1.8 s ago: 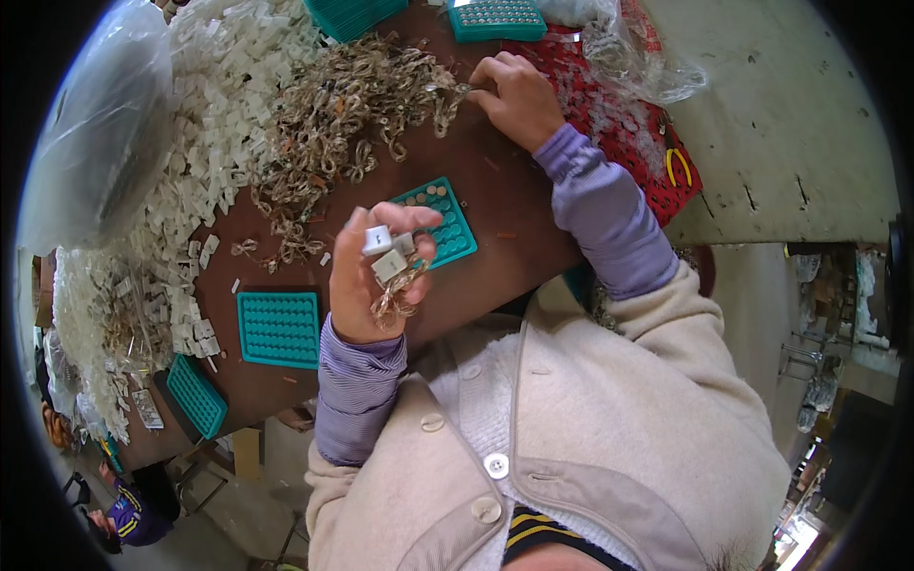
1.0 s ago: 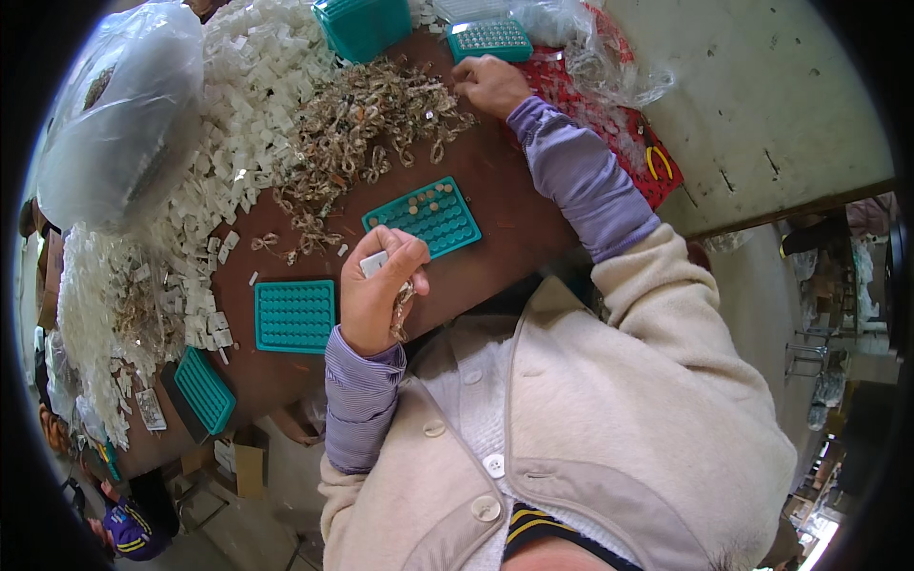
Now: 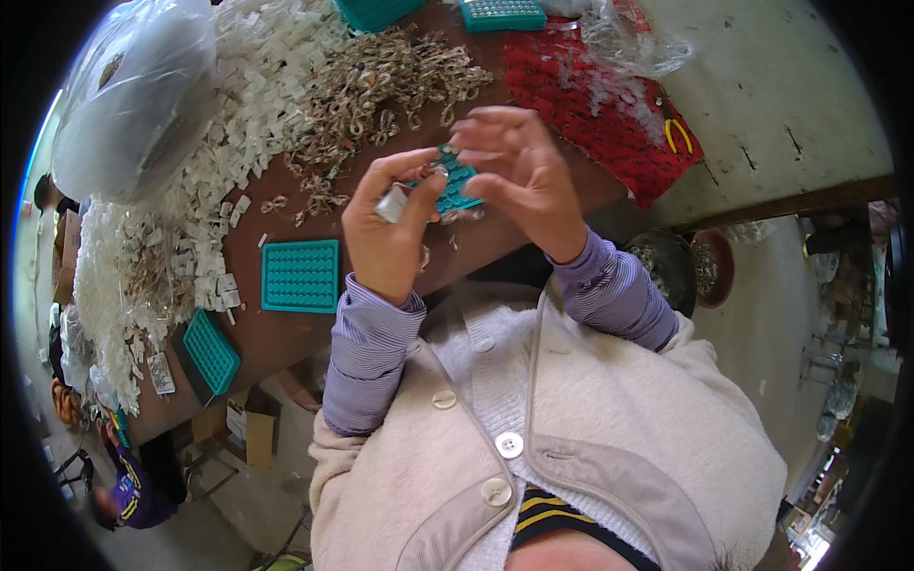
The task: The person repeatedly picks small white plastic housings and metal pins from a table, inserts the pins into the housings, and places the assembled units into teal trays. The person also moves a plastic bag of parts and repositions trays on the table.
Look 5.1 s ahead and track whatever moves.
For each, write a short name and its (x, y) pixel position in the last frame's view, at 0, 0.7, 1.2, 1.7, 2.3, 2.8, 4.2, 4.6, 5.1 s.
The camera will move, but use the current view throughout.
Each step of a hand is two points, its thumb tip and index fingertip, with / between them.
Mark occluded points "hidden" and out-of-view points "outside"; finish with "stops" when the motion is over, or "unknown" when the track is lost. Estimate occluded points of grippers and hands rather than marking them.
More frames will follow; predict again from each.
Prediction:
bunch of white battery cases with wires: (391, 206) (359, 264) (219, 300) (356, 285) (357, 292) (378, 270) (390, 247) (346, 255) (354, 250)
white plastic battery case: hidden hidden hidden (390, 248) (393, 249) (404, 228) (419, 194) (362, 204) (374, 203)
coiled LED wire string: (448, 214) (412, 233) (391, 242) (403, 245) (438, 306) (459, 238) (441, 239) (399, 240) (398, 244)
left hand: (439, 179)/(428, 151) (388, 243)/(370, 216) (223, 280)/(213, 284) (367, 249)/(384, 235) (403, 272)/(381, 260) (413, 244)/(409, 236) (427, 225)/(416, 201) (364, 224)/(373, 213) (388, 226)/(380, 210)
right hand: (457, 184)/(465, 130) (430, 228)/(426, 222) (409, 240)/(401, 237) (417, 245)/(411, 241) (425, 275)/(426, 277) (447, 239)/(457, 235) (439, 211)/(437, 197) (400, 181)/(392, 171) (391, 205)/(394, 190)

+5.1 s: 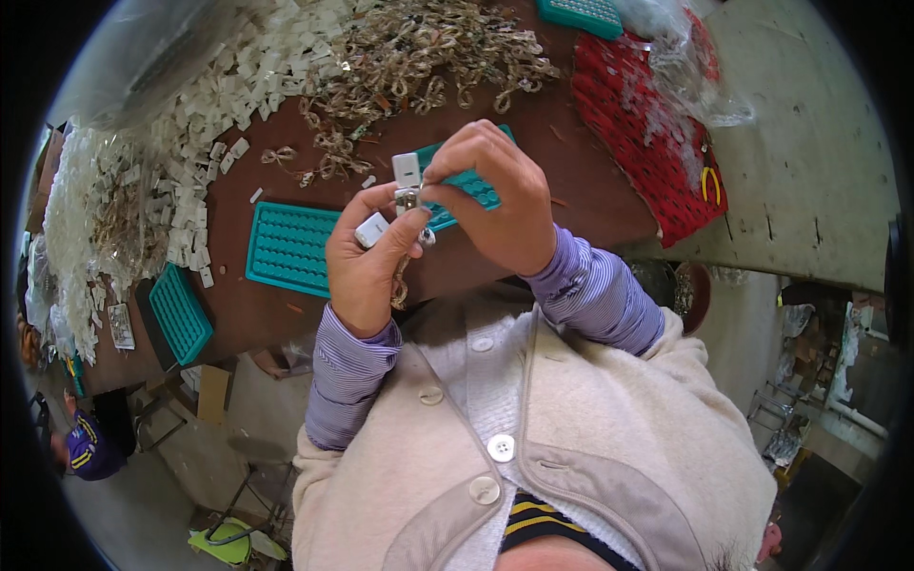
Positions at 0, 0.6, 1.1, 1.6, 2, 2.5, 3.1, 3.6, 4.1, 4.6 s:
bunch of white battery cases with wires: (373, 233) (415, 242) (392, 231) (416, 236) (417, 245) (424, 261) (411, 261) (440, 260) (542, 214) (516, 179)
white plastic battery case: (407, 183) (455, 199) (432, 189) (464, 196) (467, 205) (477, 217) (456, 222) (505, 235) (579, 210) (553, 170)
coiled LED wire string: (426, 236) (470, 248) (442, 242) (465, 248) (469, 259) (482, 279) (456, 278) (499, 281) (544, 230) (583, 186)
left hand: (420, 214)/(410, 191) (467, 236)/(454, 204) (440, 224)/(431, 198) (462, 230)/(456, 204) (467, 239)/(463, 211) (477, 255)/(474, 231) (459, 255)/(455, 233) (490, 253)/(498, 235) (581, 221)/(569, 215) (553, 177)/(549, 168)
right hand: (432, 192)/(444, 178) (476, 221)/(484, 204) (461, 207)/(467, 191) (486, 222)/(491, 211) (493, 216)/(501, 195) (496, 240)/(515, 226) (472, 242)/(468, 226) (526, 224)/(542, 220) (580, 229)/(605, 221) (633, 114)/(639, 112)

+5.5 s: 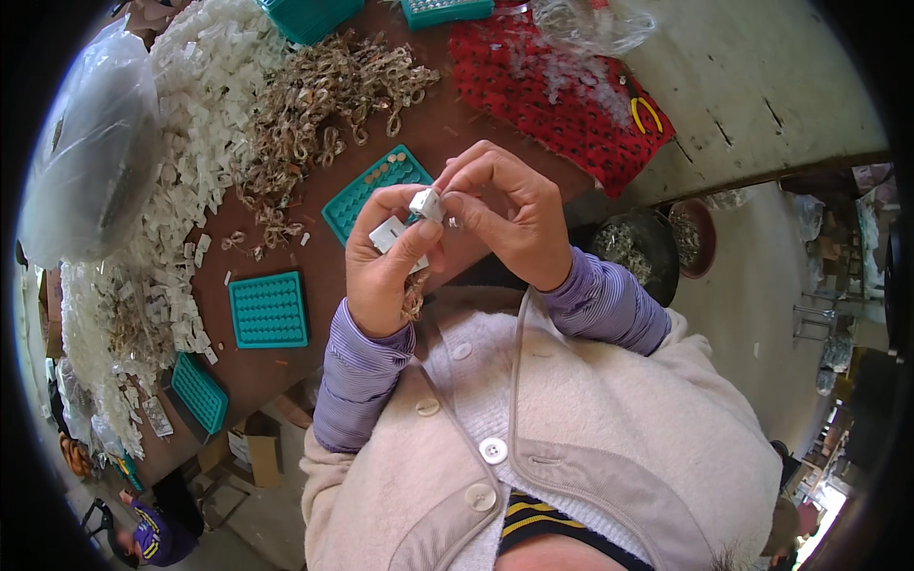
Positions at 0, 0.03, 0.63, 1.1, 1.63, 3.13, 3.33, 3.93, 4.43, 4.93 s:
bunch of white battery cases with wires: (390, 238) (387, 238) (395, 242) (376, 253) (293, 324) (213, 310) (94, 317) hidden hidden hidden
white plastic battery case: (426, 204) (426, 205) (430, 215) (424, 228) (274, 307) (208, 308) (92, 314) hidden hidden hidden
coiled LED wire string: (453, 221) (454, 225) (456, 234) (437, 268) (289, 350) hidden hidden hidden hidden hidden
coiled LED wire string: hidden hidden hidden hidden hidden (341, 270) (372, 256) (369, 262) (348, 295) (346, 302)
left hand: (419, 215)/(426, 190) (417, 217)/(427, 193) (437, 230)/(431, 212) (416, 236)/(424, 218) (245, 297)/(281, 288) (226, 284)/(206, 275) (113, 287)/(100, 297) (213, 239)/(202, 229) (330, 293)/(315, 265) (329, 294)/(296, 287)
right hand: (449, 201)/(452, 192) (449, 198)/(452, 191) (458, 209)/(458, 205) (447, 228)/(456, 226) (303, 233)/(311, 218) (361, 255)/(356, 256) (380, 245)/(372, 246) (381, 255)/(373, 254) (342, 278)/(337, 277) (338, 284)/(340, 286)

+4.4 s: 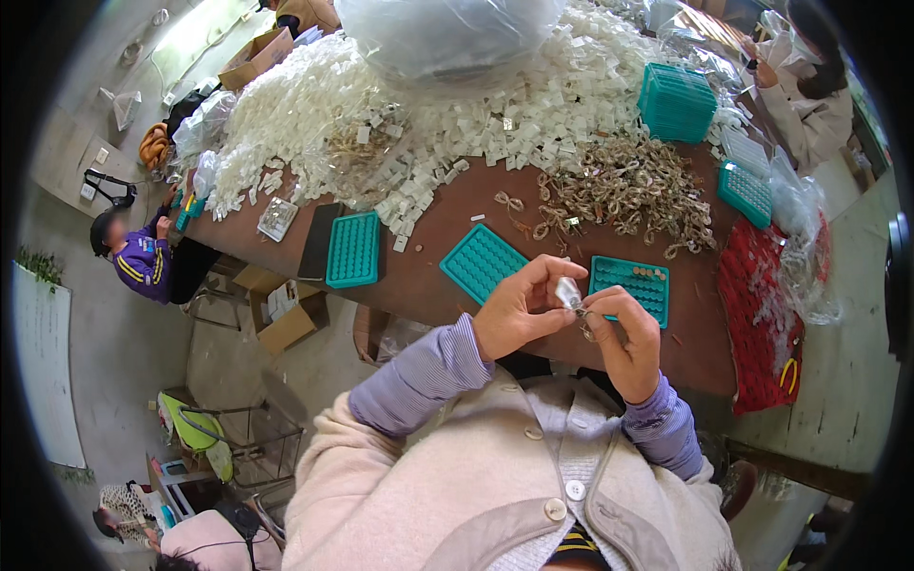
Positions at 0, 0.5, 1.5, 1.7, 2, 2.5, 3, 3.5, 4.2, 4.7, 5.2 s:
coiled LED wire string: (587, 327) (579, 329) (618, 337) (617, 333) (620, 315) (634, 328) (622, 340) (613, 325) (618, 354) (642, 341) (653, 340)
white plastic battery case: (568, 294) (561, 287) (621, 306) (621, 298) (608, 270) (636, 285) (629, 291) (613, 278) (645, 310) (642, 316) (672, 318)
left hand: (575, 313)/(582, 288) (565, 312)/(555, 285) (612, 325)/(612, 318) (612, 310)/(616, 304) (598, 277)/(607, 274) (623, 301)/(628, 284) (616, 308)/(623, 298) (610, 297)/(614, 283) (634, 326)/(641, 322) (640, 323)/(639, 313) (667, 309)/(668, 323)
right hand: (593, 314)/(594, 311) (585, 314)/(587, 317) (627, 337)/(635, 336) (641, 322)/(645, 316) (660, 276)/(661, 272) (652, 305)/(657, 303) (650, 304)/(655, 294) (646, 285)/(650, 277) (656, 316)/(662, 298) (643, 340)/(656, 331) (670, 340)/(687, 333)

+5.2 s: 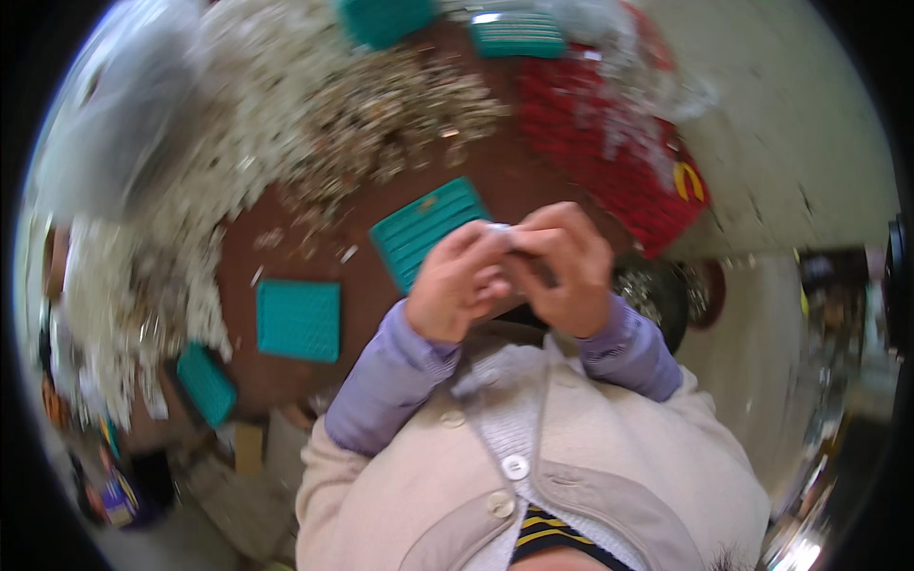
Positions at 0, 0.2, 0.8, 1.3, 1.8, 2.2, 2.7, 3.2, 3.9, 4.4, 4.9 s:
coiled LED wire string: (491, 275) (496, 270) (512, 257) (506, 264) (498, 271) (485, 294) hidden hidden hidden hidden hidden
white plastic battery case: (498, 234) (499, 232) (486, 231) (485, 226) (462, 236) (473, 266) (362, 286) (368, 295) (377, 309) (398, 302) hidden
coiled LED wire string: hidden hidden hidden hidden hidden hidden (477, 126) (524, 194) (479, 255) (486, 280) (455, 290)
left hand: (486, 228)/(501, 238) (476, 228)/(490, 234) (480, 232)/(487, 212) (491, 242)/(482, 205) (444, 235)/(475, 216) (465, 275)/(469, 254) (344, 245)/(373, 251) (429, 213)/(421, 169) (423, 274)/(415, 261) (447, 281)/(438, 263) (420, 286)/(430, 263)
right hand: (513, 257)/(523, 244) (506, 259)/(519, 246) (597, 128)/(602, 126) (500, 203)/(490, 187) (518, 246)/(530, 236) (487, 277)/(497, 264) (491, 123)/(481, 118) (526, 201)/(522, 194) (471, 266)/(470, 254) (478, 281)/(479, 275) (467, 290)/(476, 283)

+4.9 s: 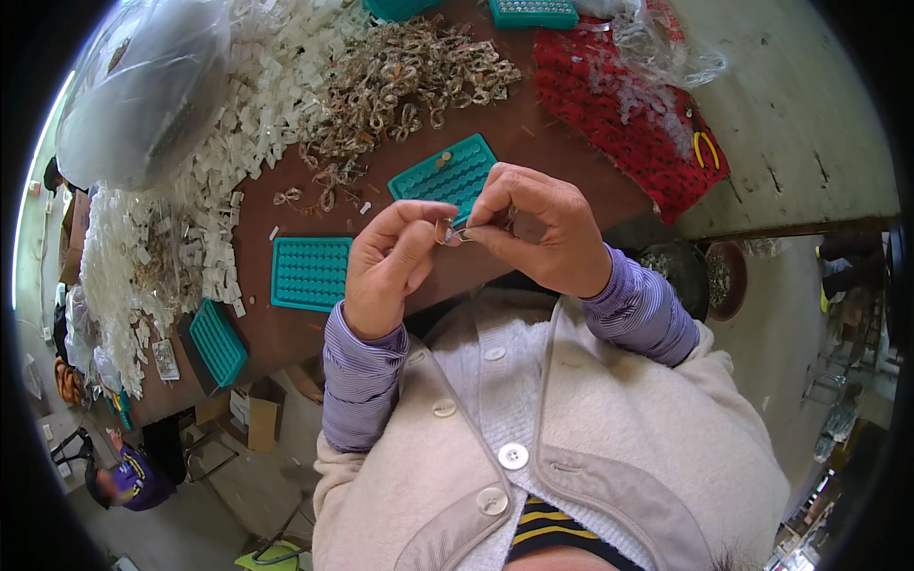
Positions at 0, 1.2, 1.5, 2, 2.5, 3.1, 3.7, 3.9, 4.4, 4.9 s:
coiled LED wire string: (464, 231) (462, 228) (459, 235) (448, 232) (456, 221) (466, 223) (456, 214) stops
left hand: (430, 228)/(441, 207) (448, 225)/(450, 198) (439, 229)/(444, 209) (430, 227)/(439, 209) (432, 212)/(445, 199) (449, 220)/(458, 201) (424, 207)/(441, 198) (421, 204)/(438, 196) (417, 205)/(435, 201) (426, 208)/(448, 218)
right hand: (476, 231)/(485, 221) (484, 224)/(491, 215) (471, 234)/(479, 224) (458, 221)/(469, 209) (476, 213)/(479, 205) (466, 212)/(473, 205) (469, 215)/(474, 206) (472, 214)/(477, 199) (466, 222)/(464, 209) (473, 212)/(478, 208)

